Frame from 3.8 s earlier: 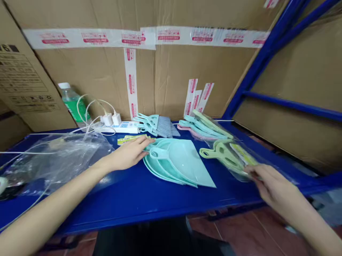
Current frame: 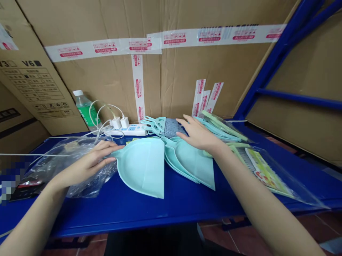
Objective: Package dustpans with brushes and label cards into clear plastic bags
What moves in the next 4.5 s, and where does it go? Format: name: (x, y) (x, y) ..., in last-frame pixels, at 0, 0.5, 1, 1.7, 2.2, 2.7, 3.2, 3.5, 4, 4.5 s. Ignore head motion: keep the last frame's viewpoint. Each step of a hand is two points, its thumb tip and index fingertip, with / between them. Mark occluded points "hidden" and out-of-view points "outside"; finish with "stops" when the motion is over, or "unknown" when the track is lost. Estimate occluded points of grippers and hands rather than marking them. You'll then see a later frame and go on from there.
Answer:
teal dustpan: (143, 165) (140, 179) (148, 179) (149, 179) (149, 179) (150, 181) (148, 184) stops
teal brush with gray bristles: (165, 126) (165, 126) (165, 126) (166, 126) (166, 126) (157, 123) (140, 146) (147, 171) (146, 178) (146, 179)
left hand: (116, 157)/(128, 149) (112, 166)/(125, 160) (122, 181)/(130, 164) (153, 131)/(156, 132) (159, 127)/(160, 129) (150, 128)/(151, 131) (126, 158)/(129, 162) (134, 180)/(135, 186) (133, 190)/(136, 193) (122, 168)/(123, 171)
right hand: (176, 134)/(174, 122) (164, 152)/(159, 140) (162, 155)/(154, 148) (157, 198)/(149, 177) (158, 199)/(149, 176) (158, 200)/(150, 177) (161, 175)/(153, 174) (156, 165)/(151, 164) (149, 194)/(141, 172) (150, 196)/(140, 173)

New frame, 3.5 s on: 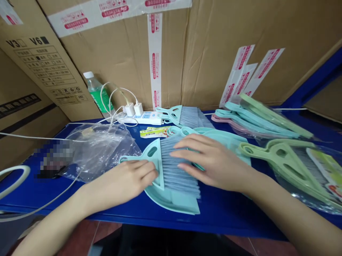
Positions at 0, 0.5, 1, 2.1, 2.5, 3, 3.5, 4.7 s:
teal brush with gray bristles: (163, 165) (162, 172) (162, 173) (162, 173) (162, 175) (162, 175) (162, 175) (158, 180)
left hand: (148, 175)/(150, 181) (148, 186)/(151, 189) (135, 160)/(136, 162) (135, 164)/(141, 165) (135, 164)/(141, 165) (135, 161)/(140, 164) (134, 164)/(141, 164) (129, 158)/(135, 159)
right hand: (178, 162)/(169, 159) (166, 192)/(157, 165) (167, 194)/(155, 166) (170, 189)/(151, 172) (159, 202)/(144, 174) (159, 201)/(144, 176) (161, 201)/(146, 170) (185, 150)/(178, 143)

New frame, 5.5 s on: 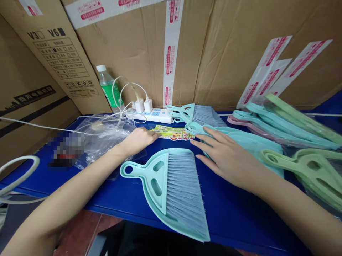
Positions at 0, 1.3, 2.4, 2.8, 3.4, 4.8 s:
yellow-green label card: (173, 133) (193, 184) (187, 189) (186, 188) (185, 185) (185, 185)
left hand: (149, 138)/(155, 138) (167, 157)/(175, 159) (182, 244)/(187, 215) (172, 214)/(177, 206) (141, 151)/(142, 157) (140, 152)/(131, 160)
right hand: (197, 153)/(189, 143) (186, 164)/(172, 146) (179, 190)/(167, 160) (178, 189)/(170, 154) (186, 171)/(178, 146) (202, 152)/(188, 153)

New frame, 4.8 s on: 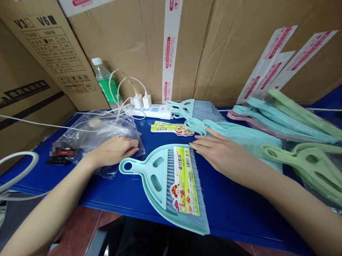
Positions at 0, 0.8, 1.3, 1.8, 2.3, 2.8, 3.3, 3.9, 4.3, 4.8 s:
teal dustpan: (171, 184) (171, 184) (171, 184) (169, 173) (171, 169) (171, 167) (173, 165) (191, 145) (189, 149) (191, 151)
teal brush with gray bristles: (167, 178) (167, 178) (168, 178) (166, 166) (167, 163) (168, 162) (169, 159) (187, 141) (185, 144) (186, 146)
yellow-green label card: (185, 181) (185, 181) (185, 181) (186, 169) (186, 164) (186, 162) (189, 160) (208, 141) (205, 144) (208, 147)
clear plastic bag: hidden hidden (105, 136) (105, 136) (105, 136) (103, 145) (106, 147) (118, 152) (120, 155) (121, 156)
left hand: (139, 149)/(130, 156) (138, 149)/(130, 156) (145, 179)/(146, 167) (139, 166)/(138, 162) (142, 163)/(141, 156) (121, 139)/(122, 127) (121, 140)/(124, 135) (135, 175)/(138, 182) (143, 155)/(135, 154) (140, 156)/(135, 150)
right hand: (202, 148)/(188, 149) (204, 148)/(188, 150) (194, 149)/(179, 138) (194, 147)/(193, 112) (184, 154)/(170, 138) (180, 153)/(172, 138) (181, 151)/(174, 137) (200, 136)/(193, 119) (193, 136)/(191, 121) (198, 135)/(193, 124)

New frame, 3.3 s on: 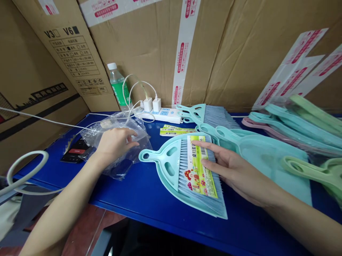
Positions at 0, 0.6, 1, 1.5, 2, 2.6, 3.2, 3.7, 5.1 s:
teal dustpan: (184, 171) (204, 152) (202, 155) (205, 157) (204, 162) (182, 167) (180, 167) (188, 167) (184, 169)
teal brush with gray bristles: (180, 164) (200, 147) (197, 150) (199, 152) (197, 156) (179, 161) (176, 161) (185, 160) (180, 163)
yellow-green label card: (200, 166) (222, 148) (219, 151) (222, 155) (220, 158) (199, 164) (195, 164) (204, 162) (199, 164)
clear plastic bag: (118, 147) (130, 154) (131, 157) (132, 157) (130, 153) (132, 155) (135, 157) (141, 162) (152, 166)
left hand: (131, 142)/(134, 137) (145, 178)/(148, 185) (153, 158)/(145, 157) (150, 159)/(145, 153) (142, 152)/(142, 155) (152, 149)/(146, 158) (162, 157)/(158, 162) (121, 131)/(119, 135) (147, 146)/(144, 148)
right hand: (195, 157)/(185, 142) (217, 143)/(207, 124) (209, 142)/(205, 127) (214, 142)/(206, 129) (214, 144)/(204, 133) (194, 154)/(190, 141) (192, 157)/(188, 142) (201, 152)/(195, 136) (197, 152)/(197, 134)

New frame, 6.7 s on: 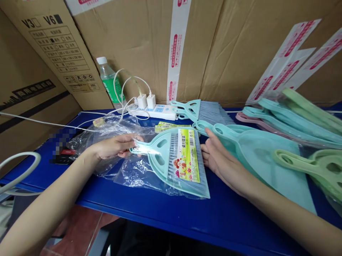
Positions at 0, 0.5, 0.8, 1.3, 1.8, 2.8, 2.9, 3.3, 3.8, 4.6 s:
teal dustpan: (173, 160) (172, 164) (170, 166) (167, 168) (177, 171) (180, 166) (180, 166) (180, 166) (176, 168) (174, 157)
teal brush with gray bristles: (170, 156) (168, 159) (167, 161) (164, 161) (173, 162) (177, 159) (177, 159) (177, 159) (173, 161) (173, 151)
yellow-green label card: (187, 155) (185, 163) (184, 165) (178, 170) (183, 182) (182, 171) (182, 171) (181, 171) (175, 174) (172, 164)
clear plastic bag: (162, 164) (165, 167) (168, 171) (168, 177) (177, 184) (183, 186) (184, 186) (185, 183) (181, 183) (176, 169)
left hand: (141, 146)/(142, 144) (140, 146)/(135, 148) (141, 145)/(135, 148) (138, 136)/(139, 138) (148, 147)/(150, 132) (173, 209)/(182, 196) (172, 205)/(183, 193) (162, 193)/(184, 189) (148, 149)/(146, 149) (149, 143)/(154, 139)
right hand: (200, 136)/(204, 127) (199, 151)/(202, 122) (198, 154)/(194, 138) (197, 161)/(202, 173) (202, 202)/(180, 195) (213, 188)/(189, 175) (215, 190)/(190, 175) (207, 168)/(196, 163) (201, 155)/(188, 136) (199, 157)/(189, 151)

